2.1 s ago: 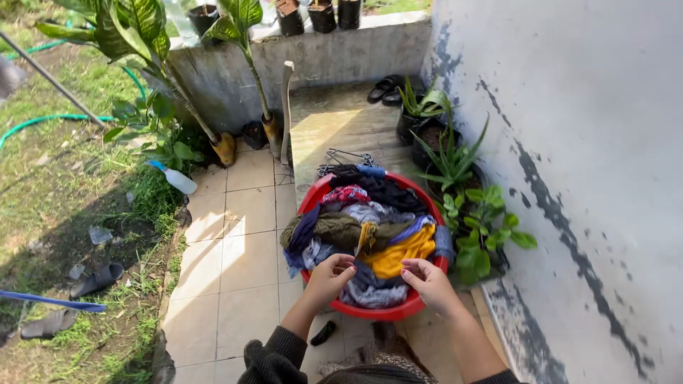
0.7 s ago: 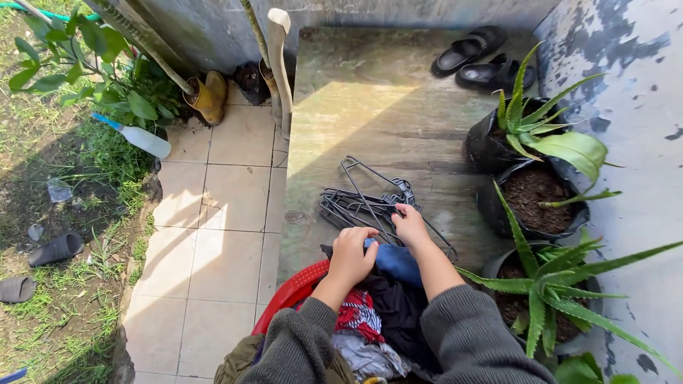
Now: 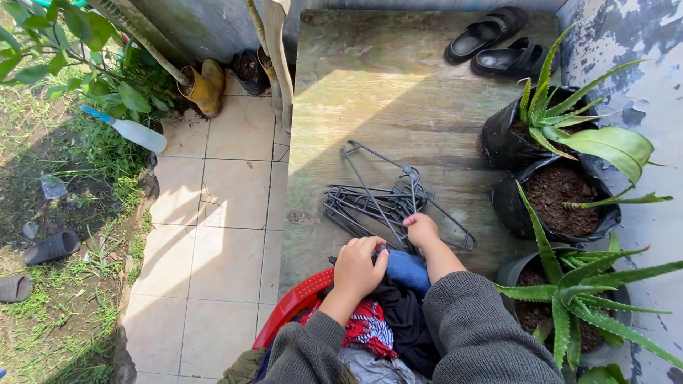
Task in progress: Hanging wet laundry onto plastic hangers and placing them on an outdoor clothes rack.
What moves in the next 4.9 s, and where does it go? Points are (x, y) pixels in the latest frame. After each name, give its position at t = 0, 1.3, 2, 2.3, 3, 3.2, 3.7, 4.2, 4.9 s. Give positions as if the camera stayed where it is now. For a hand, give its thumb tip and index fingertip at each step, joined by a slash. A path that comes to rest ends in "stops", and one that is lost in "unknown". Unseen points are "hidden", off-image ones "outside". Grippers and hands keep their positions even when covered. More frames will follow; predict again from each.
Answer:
dark plastic hanger with wire hook: (403, 197) (421, 330) outside outside outside outside (471, 381) stops
left hand: (386, 252)/(383, 246) (350, 312)/(345, 301) outside outside (310, 368)/(327, 355) (336, 364)/(338, 351) outside/(390, 368) outside (373, 378)/(371, 380)
right hand: (411, 226)/(406, 223) outside outside outside outside outside outside outside outside

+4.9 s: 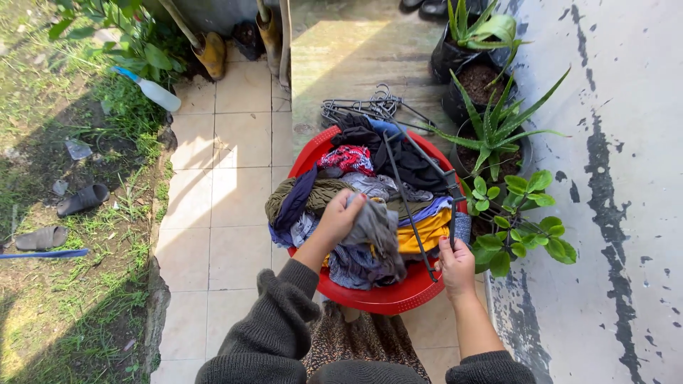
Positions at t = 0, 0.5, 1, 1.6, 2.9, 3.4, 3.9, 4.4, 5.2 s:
dark plastic hanger with wire hook: (427, 197) (441, 170) (438, 174) (463, 203) (429, 187) (402, 179) (437, 122) outside (472, 109)
light gray garment: (374, 224) (351, 202) (348, 196) (338, 187) (377, 278) stops
navy purple T-shirt: (295, 201) (295, 201) (295, 201) (295, 201) (295, 201) (335, 200) (377, 215) (459, 207) (371, 212)
left hand: (361, 198)/(360, 206) (341, 194)/(343, 175) (351, 203)/(341, 181) (344, 222)/(339, 194) (341, 219)/(344, 201) (363, 235)/(353, 225) (372, 260)/(381, 256) (388, 221)/(388, 206) (307, 163)/(343, 162)
right hand: (443, 237)/(442, 247) (421, 231)/(437, 242) (424, 232)/(439, 243) (446, 260)/(458, 277) (422, 246)/(435, 260) (399, 233)/(395, 233) (411, 211)/(428, 209) (530, 160)/(574, 155) (459, 186)/(466, 193)

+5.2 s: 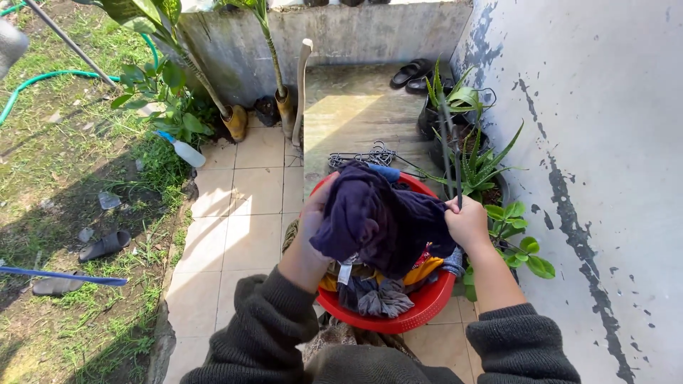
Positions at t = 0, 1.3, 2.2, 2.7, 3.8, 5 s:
dark plastic hanger with wire hook: (452, 149) (475, 191) (395, 225) (397, 226) (376, 184) (363, 167)
navy purple T-shirt: (379, 222) (384, 232) (377, 232) (377, 234) (333, 235) (370, 210)
left hand: (334, 175)/(360, 173) (328, 215)/(334, 214) (338, 218)/(339, 191) (360, 226)/(368, 197) (347, 184)/(344, 180) (313, 156)/(317, 146)
right hand: (450, 210)/(455, 215) (440, 220)/(466, 229) (443, 249)/(463, 269) (425, 250)/(443, 264) (376, 224)/(377, 214) (490, 205)/(496, 202)

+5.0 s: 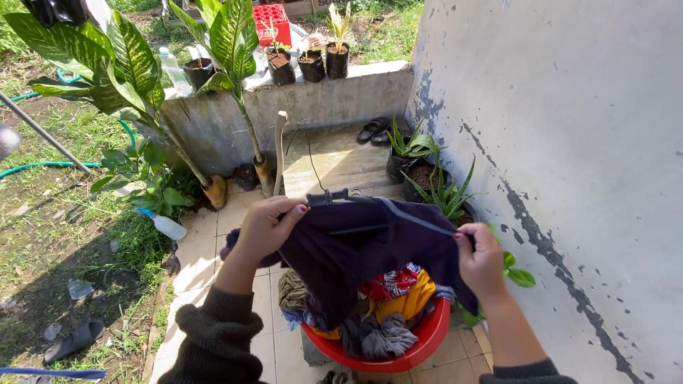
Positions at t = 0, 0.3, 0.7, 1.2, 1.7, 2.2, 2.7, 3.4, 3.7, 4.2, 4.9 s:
dark plastic hanger with wire hook: (347, 215) (356, 260) (372, 375) outside hidden hidden hidden hidden hidden hidden hidden
navy purple T-shirt: (357, 251) (353, 274) (354, 314) outside outside outside outside hidden hidden hidden hidden
left hand: (304, 209)/(306, 202) (304, 231)/(308, 224) (312, 292)/(316, 278) outside outside outside unknown
right hand: (458, 236)/(462, 233) (473, 238)/(474, 237) (458, 309)/(457, 300) outside outside outside outside unknown

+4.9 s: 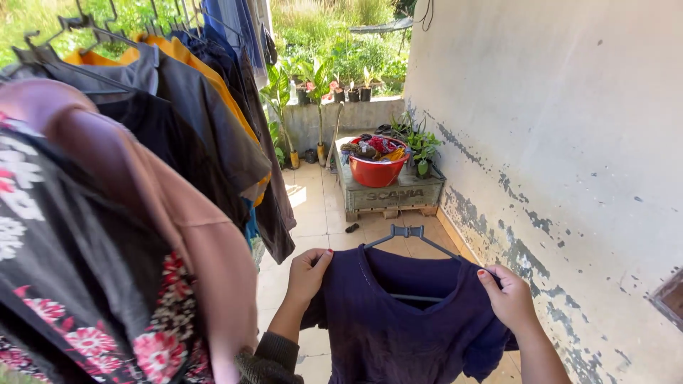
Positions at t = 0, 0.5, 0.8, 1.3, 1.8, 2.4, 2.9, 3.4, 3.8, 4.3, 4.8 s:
dark plastic hanger with wire hook: (407, 260) (376, 304) (340, 346) (246, 352) (127, 154) (120, 175) (46, 209) (46, 209) hidden hidden hidden
navy purple T-shirt: (400, 329) (379, 363) (359, 370) (313, 360) (250, 263) (236, 273) (215, 277) (155, 257) (155, 257) (155, 257) hidden
left hand: (330, 252)/(334, 257) (300, 286)/(302, 288) (264, 319)/(266, 316) (163, 279)/(171, 274) (59, 126)/(65, 123) (69, 150)/(71, 148) (137, 281)/(121, 257) (294, 374)/(295, 364) (386, 357)/(385, 352) (403, 318)/(401, 316) (380, 245)/(380, 246)
right hand: (481, 272)/(480, 272) (462, 305)/(461, 306) (443, 324)/(443, 322) (417, 268)/(422, 266) (325, 135)/(334, 141) (288, 150)/(299, 147) (327, 228)/(342, 208) (384, 345)/(386, 336) (437, 355)/(433, 347) (437, 314)/(434, 311) (407, 241)/(406, 241)

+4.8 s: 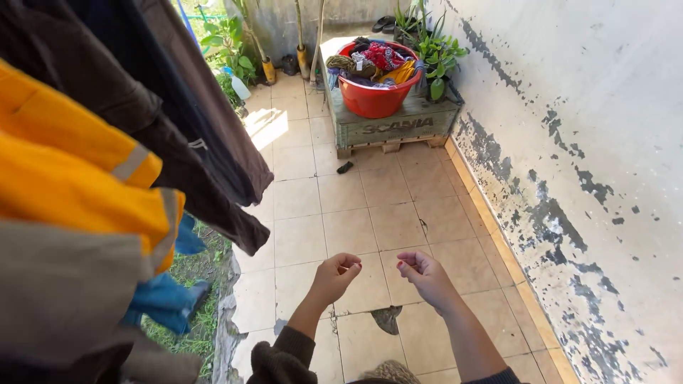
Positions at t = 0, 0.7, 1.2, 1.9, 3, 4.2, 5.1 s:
bunch of dark plastic hangers: hidden hidden hidden (360, 61) (360, 61) (360, 84) (341, 38)
left hand: (359, 266)/(358, 264) (364, 152)/(364, 153) (359, 112)/(359, 114) (358, 69)/(358, 72) (360, 52)/(360, 55) (348, 94)/(349, 92) (330, 54)/(331, 54)
right hand: (400, 264)/(398, 258) (391, 148)/(389, 148) (384, 106)/(383, 107) (387, 69)/(385, 72) (371, 58)/(370, 60) (363, 93)/(360, 93) (345, 45)/(346, 46)

